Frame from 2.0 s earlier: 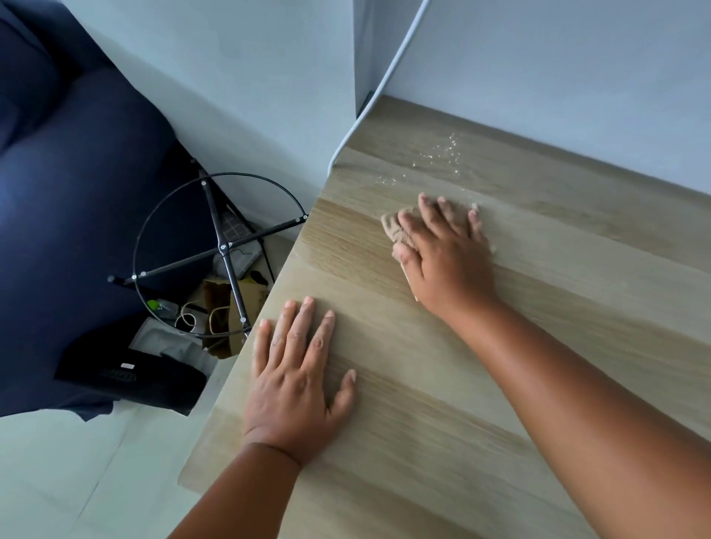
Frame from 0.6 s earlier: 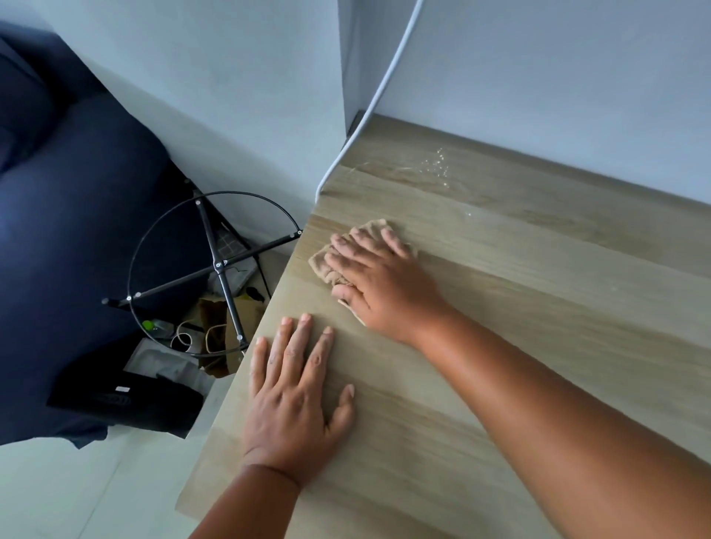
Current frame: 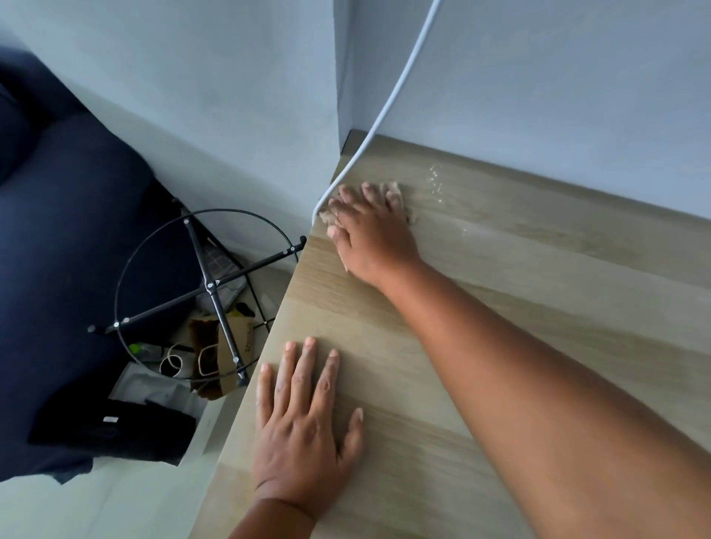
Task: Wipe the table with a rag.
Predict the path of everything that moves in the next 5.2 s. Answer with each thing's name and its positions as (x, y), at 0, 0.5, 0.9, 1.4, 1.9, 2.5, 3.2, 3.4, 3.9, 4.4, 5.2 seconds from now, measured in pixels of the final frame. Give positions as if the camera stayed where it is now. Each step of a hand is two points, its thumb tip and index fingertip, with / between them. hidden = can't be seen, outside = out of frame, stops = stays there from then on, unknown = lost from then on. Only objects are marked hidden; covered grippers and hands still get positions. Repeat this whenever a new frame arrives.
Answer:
beige cleaning rag: (362, 212) (568, 304) (458, 256) (615, 372) (602, 289) (532, 285) (519, 215) (474, 185) (492, 206) (406, 225) (437, 235)
left hand: (355, 413)/(327, 356) (356, 414)/(330, 354) (357, 414)/(330, 354) (386, 386)/(347, 342) (394, 360)/(353, 309) (393, 352)/(355, 304) (393, 350)/(354, 303) (390, 353)/(351, 304) stops
right hand: (337, 227)/(336, 206) (527, 303)/(544, 280) (416, 264)/(429, 236) (571, 380)/(582, 343) (553, 275)/(575, 254) (513, 306)/(517, 270) (491, 232)/(504, 208) (441, 194)/(453, 177) (463, 212)/(480, 191) (397, 256)/(388, 227) (427, 266)/(417, 233)

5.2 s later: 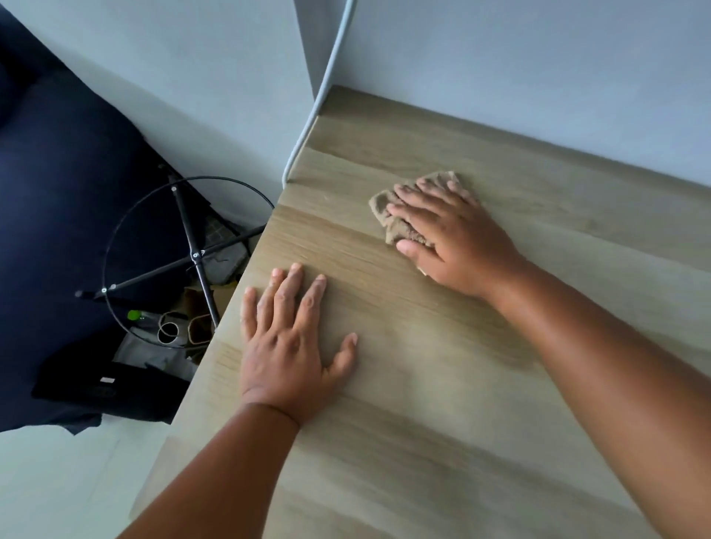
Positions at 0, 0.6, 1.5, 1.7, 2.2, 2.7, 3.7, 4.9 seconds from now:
beige cleaning rag: (417, 208) (434, 285) (596, 368) (510, 263) (327, 219) (562, 410) outside outside
left hand: (350, 334)/(315, 280) (337, 335)/(319, 279) (288, 510)/(277, 427) (292, 508)/(280, 426) (292, 507)/(278, 425) (293, 526)/(277, 430) (409, 469)/(380, 383) outside
right hand: (402, 242)/(396, 206) (390, 306)/(402, 266) (543, 360)/(579, 332) (461, 260)/(493, 235) (285, 243)/(294, 208) (521, 435)/(534, 389) outside outside

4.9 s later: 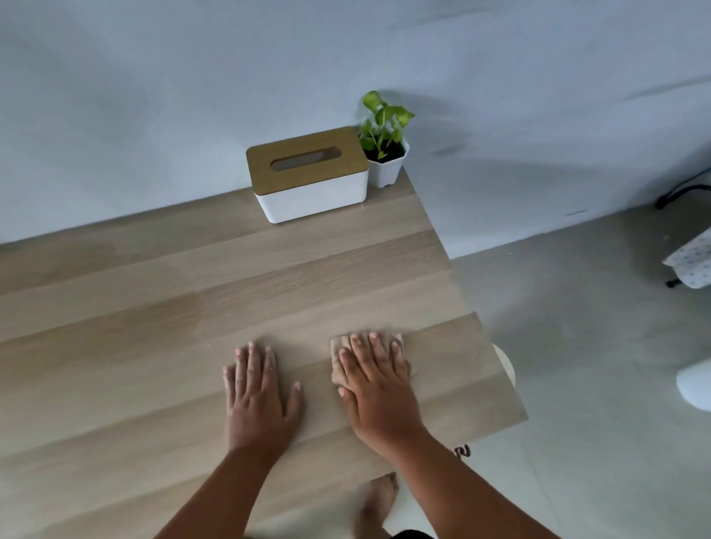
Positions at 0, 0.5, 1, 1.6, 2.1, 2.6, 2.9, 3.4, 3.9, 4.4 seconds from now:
beige cleaning rag: (367, 360) (448, 365) (440, 376) (438, 393) (450, 384) (446, 379) (456, 377) (448, 377) stops
left hand: (295, 387)/(266, 353) (356, 402)/(334, 356) (362, 383)/(344, 344) (433, 411)/(434, 362) (441, 414)/(440, 352) (456, 397)/(445, 342) (471, 399)/(441, 349) (468, 392)/(438, 347) (465, 400)/(431, 356) (433, 412)/(402, 364)
right hand: (344, 390)/(345, 353) (425, 391)/(426, 355) (442, 393)/(446, 359) (460, 411)/(448, 357) (491, 393)/(451, 336) (473, 415)/(455, 345) (485, 404)/(459, 335) (474, 382)/(465, 343) (454, 377)/(449, 340) (448, 391)/(438, 348)

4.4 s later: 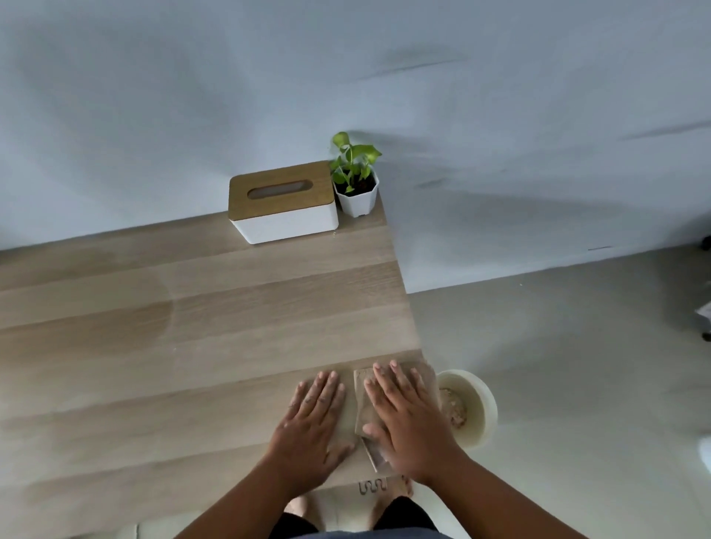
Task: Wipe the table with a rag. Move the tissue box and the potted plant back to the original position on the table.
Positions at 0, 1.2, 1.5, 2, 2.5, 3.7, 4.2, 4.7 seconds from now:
beige cleaning rag: (389, 413) (365, 378) stops
white tissue box with wooden lid: (283, 201) (283, 201) (284, 199) (290, 203) (285, 202) (158, 226) (137, 232) (133, 231)
left hand: (354, 442)/(337, 391) (241, 265)/(233, 243) (238, 221)/(218, 206) (256, 215)/(231, 198) (247, 217)/(221, 198) (105, 245)/(79, 226) (86, 251)/(62, 234) (83, 250)/(63, 234)
right hand: (370, 424)/(372, 381) (289, 259)/(316, 238) (290, 218)/(330, 193) (301, 211)/(335, 187) (296, 213)/(330, 189) (158, 239)/(194, 211) (136, 245)/(172, 219) (131, 244)/(166, 220)

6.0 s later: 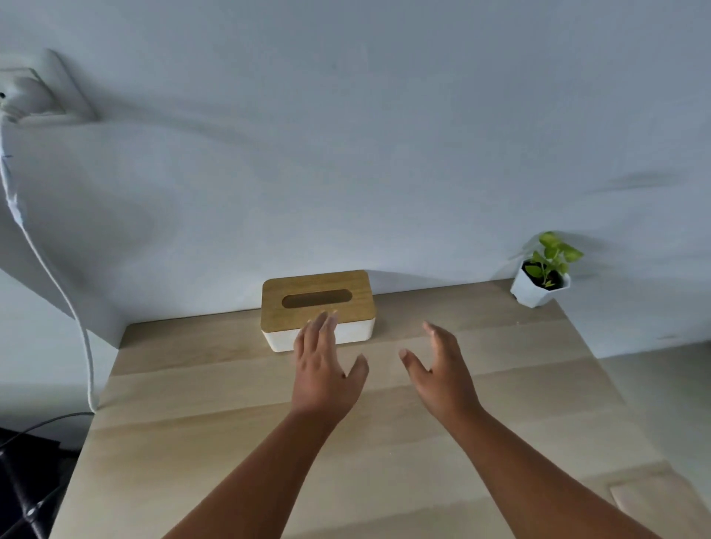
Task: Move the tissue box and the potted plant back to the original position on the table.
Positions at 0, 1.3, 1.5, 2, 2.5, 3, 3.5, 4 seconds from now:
beige cleaning rag: (661, 506) outside (708, 519) (591, 373) (520, 311) (488, 295) (498, 316) (618, 454)
left hand: (360, 356)/(332, 316) (496, 435)/(453, 394) (476, 416)/(433, 380) (466, 408)/(430, 374) (460, 413)/(426, 374) (461, 414)/(426, 375) (461, 409)/(426, 373) (465, 407)/(429, 372)
right hand: (404, 350)/(426, 321) outside/(648, 498) (642, 529)/(625, 480) (534, 388)/(539, 357) (476, 325)/(485, 305) (447, 307)/(458, 290) (456, 332)/(458, 311) (586, 497)/(579, 444)

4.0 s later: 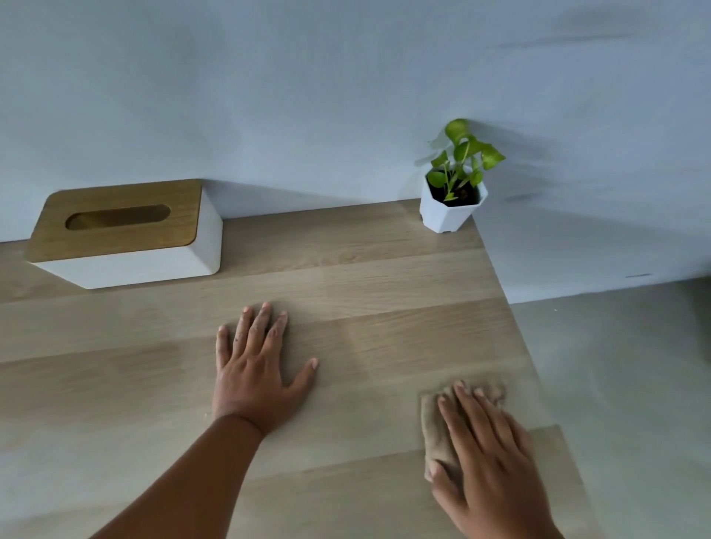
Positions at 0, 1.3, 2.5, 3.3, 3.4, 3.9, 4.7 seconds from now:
beige cleaning rag: (461, 428) (336, 240) (483, 316) outside outside (523, 398) (477, 281)
left hand: (312, 359)/(281, 315) (306, 361)/(283, 317) (307, 356)/(280, 315) (348, 409)/(318, 358) stops
right hand: (438, 467)/(448, 403) (321, 255)/(340, 232) (464, 309)/(480, 282) outside/(555, 500) outside/(550, 492) (486, 390)/(500, 348) (458, 286)/(467, 257)

